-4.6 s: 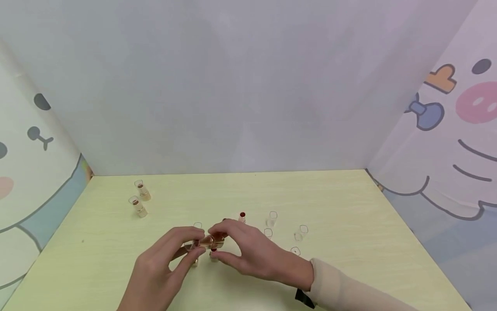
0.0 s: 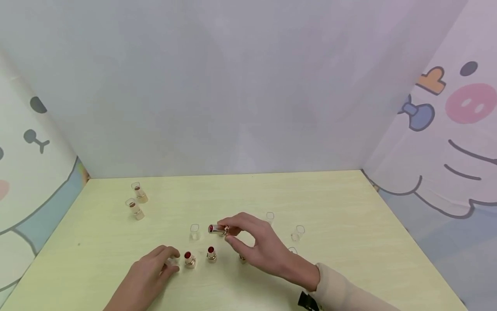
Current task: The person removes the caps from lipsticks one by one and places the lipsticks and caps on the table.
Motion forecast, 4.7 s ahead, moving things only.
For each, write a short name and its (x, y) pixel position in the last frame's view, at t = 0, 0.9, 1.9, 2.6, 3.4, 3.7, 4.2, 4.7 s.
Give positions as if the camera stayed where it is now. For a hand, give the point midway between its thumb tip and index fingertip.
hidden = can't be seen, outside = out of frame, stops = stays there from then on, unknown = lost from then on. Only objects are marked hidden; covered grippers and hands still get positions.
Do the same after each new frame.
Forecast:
gold lipstick with red tip: (219, 230) (240, 215) (274, 200) (288, 205) (287, 213) stops
gold lipstick with red tip: (137, 211) (137, 211) (137, 211) (137, 211) (138, 209) (138, 209) (140, 210) (149, 207)
clear plastic lipstick cap: (132, 205) (132, 205) (132, 205) (132, 205) (134, 203) (134, 203) (134, 204) (144, 202)
left hand: (178, 269) (157, 255) (132, 212) (135, 209) (132, 207) (133, 207) (132, 208) (142, 205)
right hand: (221, 236) (236, 222) (272, 206) (288, 211) (288, 219) (287, 220) (287, 214) (272, 219)

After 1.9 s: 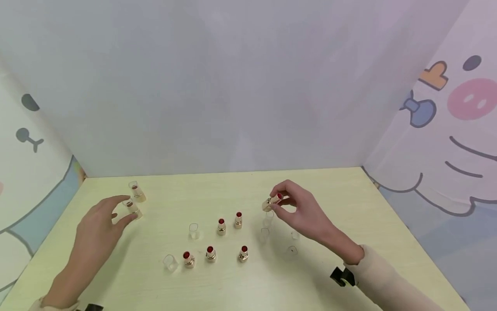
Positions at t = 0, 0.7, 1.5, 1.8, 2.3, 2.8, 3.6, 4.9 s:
gold lipstick with red tip: (273, 202) (287, 206) (286, 213) stops
gold lipstick with red tip: (134, 210) (134, 210) (134, 210) (134, 210) (136, 210) (144, 208) (186, 227) hidden
clear plastic lipstick cap: (130, 205) (130, 205) (130, 204) (130, 204) (129, 204) (139, 203) (179, 222) hidden
left hand: (129, 211) (132, 209) (129, 207) (129, 207) (129, 207) (138, 205) (181, 227) (228, 254)
right hand: (271, 205) (287, 210) (288, 217) (286, 218) (286, 213) (271, 218) (236, 240) (222, 259)

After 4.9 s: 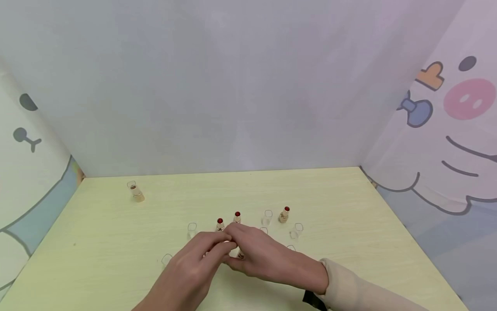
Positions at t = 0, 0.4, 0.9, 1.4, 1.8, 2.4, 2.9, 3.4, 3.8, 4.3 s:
gold lipstick with red tip: hidden (226, 253) (228, 251) (232, 246) (238, 238) (247, 228) (252, 224) (254, 223) (252, 224) (254, 232)
clear plastic lipstick cap: hidden hidden (220, 242) (207, 240) (185, 240) (161, 240) (154, 232) (154, 236) (155, 241) (156, 242)
left hand: (228, 254) (225, 248) (223, 247) (207, 245) (185, 245) (160, 244) (153, 238) (155, 240) (158, 245) (157, 246)
right hand: (221, 260) (222, 261) (225, 259) (229, 256) (234, 247) (243, 236) (249, 233) (251, 233) (249, 234) (251, 242)

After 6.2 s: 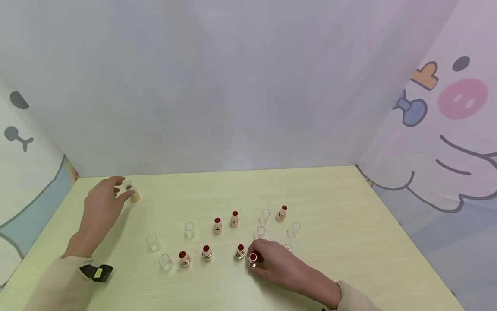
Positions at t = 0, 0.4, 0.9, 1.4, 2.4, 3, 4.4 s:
gold lipstick with red tip: (134, 194) (133, 193) (132, 193) (135, 195) (157, 207) (187, 227) (229, 251)
clear plastic lipstick cap: (129, 187) (128, 186) (127, 186) (130, 188) (154, 198) (185, 219) (229, 246)
left hand: (124, 187) (127, 188) (125, 189) (128, 191) (152, 202) (186, 225) (233, 252)
right hand: (250, 269) (249, 269) (248, 267) (248, 260) (242, 250) (231, 253) (220, 263)

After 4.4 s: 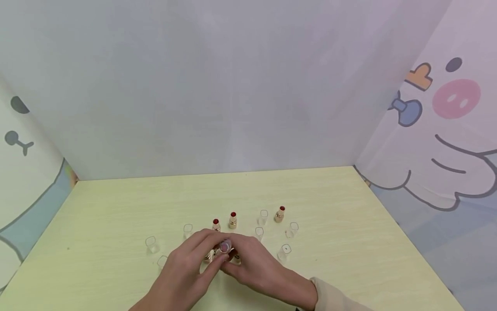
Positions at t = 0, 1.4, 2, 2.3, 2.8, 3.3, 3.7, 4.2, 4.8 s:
gold lipstick with red tip: (226, 251) (220, 250) (223, 251) (226, 248) (234, 242) (243, 237) (254, 230) (269, 224) (287, 221)
clear plastic lipstick cap: (226, 246) (219, 245) (205, 236) (195, 232) (167, 233) (140, 240) (131, 252) (135, 260) (139, 266)
left hand: (230, 251) (221, 248) (208, 239) (197, 236) (169, 238) (142, 240) (130, 258) (133, 266) (138, 272)
right hand: (218, 263) (216, 264) (220, 265) (222, 263) (230, 258) (239, 252) (250, 246) (264, 238) (282, 233)

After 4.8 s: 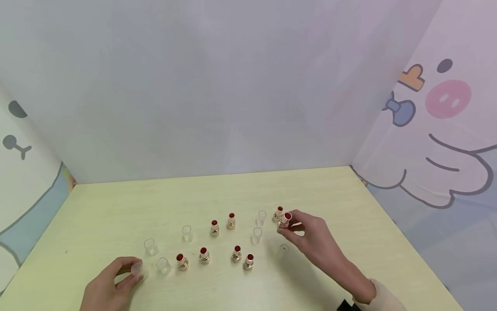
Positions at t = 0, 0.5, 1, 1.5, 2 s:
gold lipstick with red tip: (285, 220) (291, 224) (297, 234) (296, 241) (296, 246)
right hand: (280, 233) (287, 236) (292, 246) (294, 252) (296, 257)

